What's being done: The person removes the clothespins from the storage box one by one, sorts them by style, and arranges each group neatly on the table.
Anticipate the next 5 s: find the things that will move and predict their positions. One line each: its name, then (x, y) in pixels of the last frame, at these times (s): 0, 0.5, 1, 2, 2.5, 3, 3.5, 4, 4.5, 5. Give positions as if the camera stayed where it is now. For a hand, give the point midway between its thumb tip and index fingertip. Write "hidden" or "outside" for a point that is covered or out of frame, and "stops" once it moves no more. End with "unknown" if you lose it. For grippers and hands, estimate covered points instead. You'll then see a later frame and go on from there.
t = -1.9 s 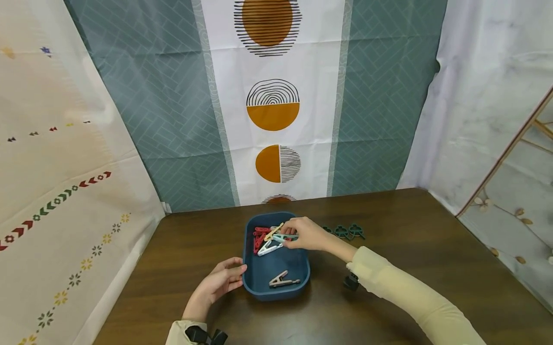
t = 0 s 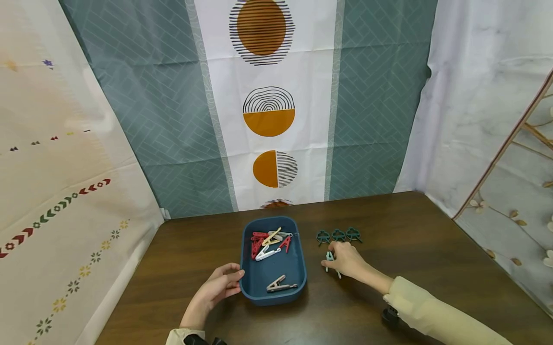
pale yellow clothespin: (271, 237) (271, 237) (271, 237) (271, 237) (271, 237) (269, 242) (268, 240) (272, 241) (290, 244) (307, 244)
right hand: (323, 259) (320, 249) (300, 242) (277, 242) (268, 237) (266, 245) (265, 243) (270, 241) (283, 245) (303, 242)

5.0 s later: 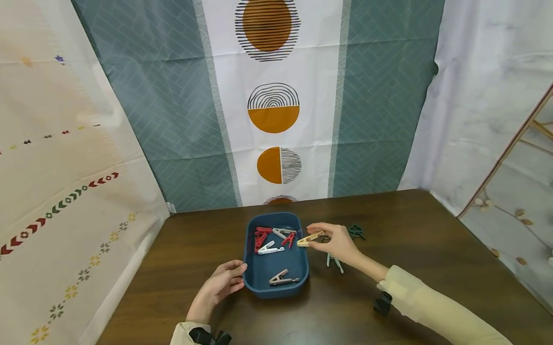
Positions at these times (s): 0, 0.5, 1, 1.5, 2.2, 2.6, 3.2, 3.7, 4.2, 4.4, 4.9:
pale yellow clothespin: (309, 240) (337, 244) (357, 254) (351, 255) stops
gray clothespin: (282, 232) (282, 232) (282, 232) (282, 232) (282, 232) (282, 232) (282, 232) (281, 232) (277, 233) (274, 238) (273, 241)
right hand: (306, 237) (333, 242) (351, 250) (344, 256) (336, 238) (311, 234) (286, 231) (276, 234) (273, 237) (271, 241) (272, 244)

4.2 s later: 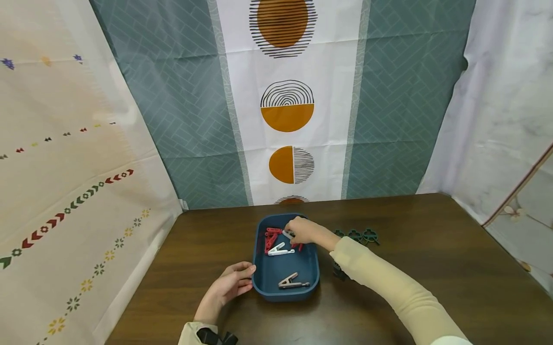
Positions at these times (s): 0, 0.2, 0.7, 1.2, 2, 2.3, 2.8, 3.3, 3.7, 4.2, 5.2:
gray clothespin: (288, 235) (285, 240) (283, 243) (286, 237) (312, 239) (333, 242) (370, 253) (386, 263) (381, 263) (378, 263) hidden
right hand: (284, 238) (281, 243) (282, 246) (284, 235) (313, 237) (333, 242) (370, 253) (386, 264) (377, 264) (375, 253) (330, 237)

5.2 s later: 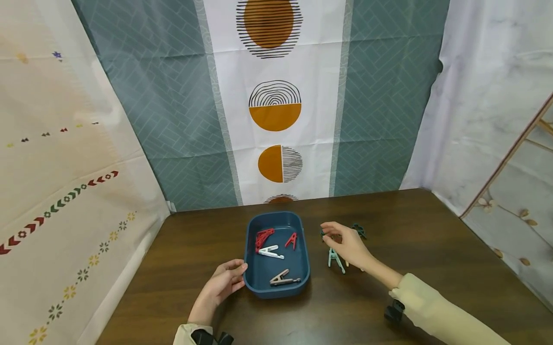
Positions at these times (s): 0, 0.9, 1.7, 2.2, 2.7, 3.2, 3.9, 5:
white clothespin: (270, 252) (270, 252) (269, 251) (268, 255) (265, 258) (268, 259) (270, 247) (298, 241)
right hand: (319, 233) (280, 249) (267, 255) (266, 256) (264, 255) (262, 264) (266, 250) (295, 243)

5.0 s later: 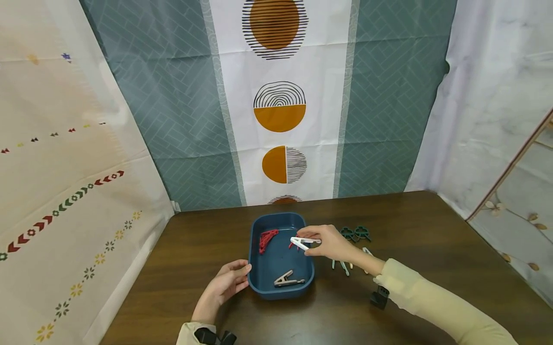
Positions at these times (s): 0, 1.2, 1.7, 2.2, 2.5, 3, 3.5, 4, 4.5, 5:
white clothespin: (302, 242) (342, 245) (363, 242) (383, 246) (388, 251) stops
right hand: (298, 244) (337, 248) (360, 243) (378, 248) (382, 252) (381, 256) (366, 244) (332, 243) (299, 249) (279, 269)

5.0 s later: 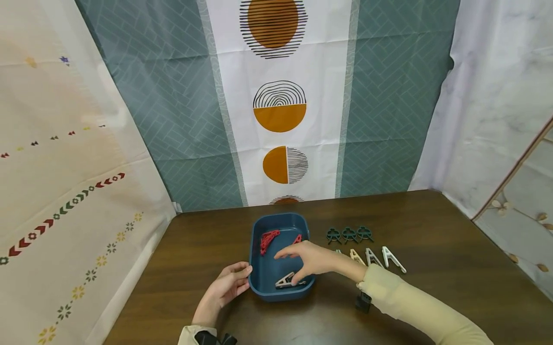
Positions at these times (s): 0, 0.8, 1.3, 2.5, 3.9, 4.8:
beige clothespin: (288, 282) (283, 281) (278, 273) (280, 257) (340, 243) (373, 246)
right hand: (280, 271) (277, 281) (271, 274) (280, 257) (338, 245) (370, 246)

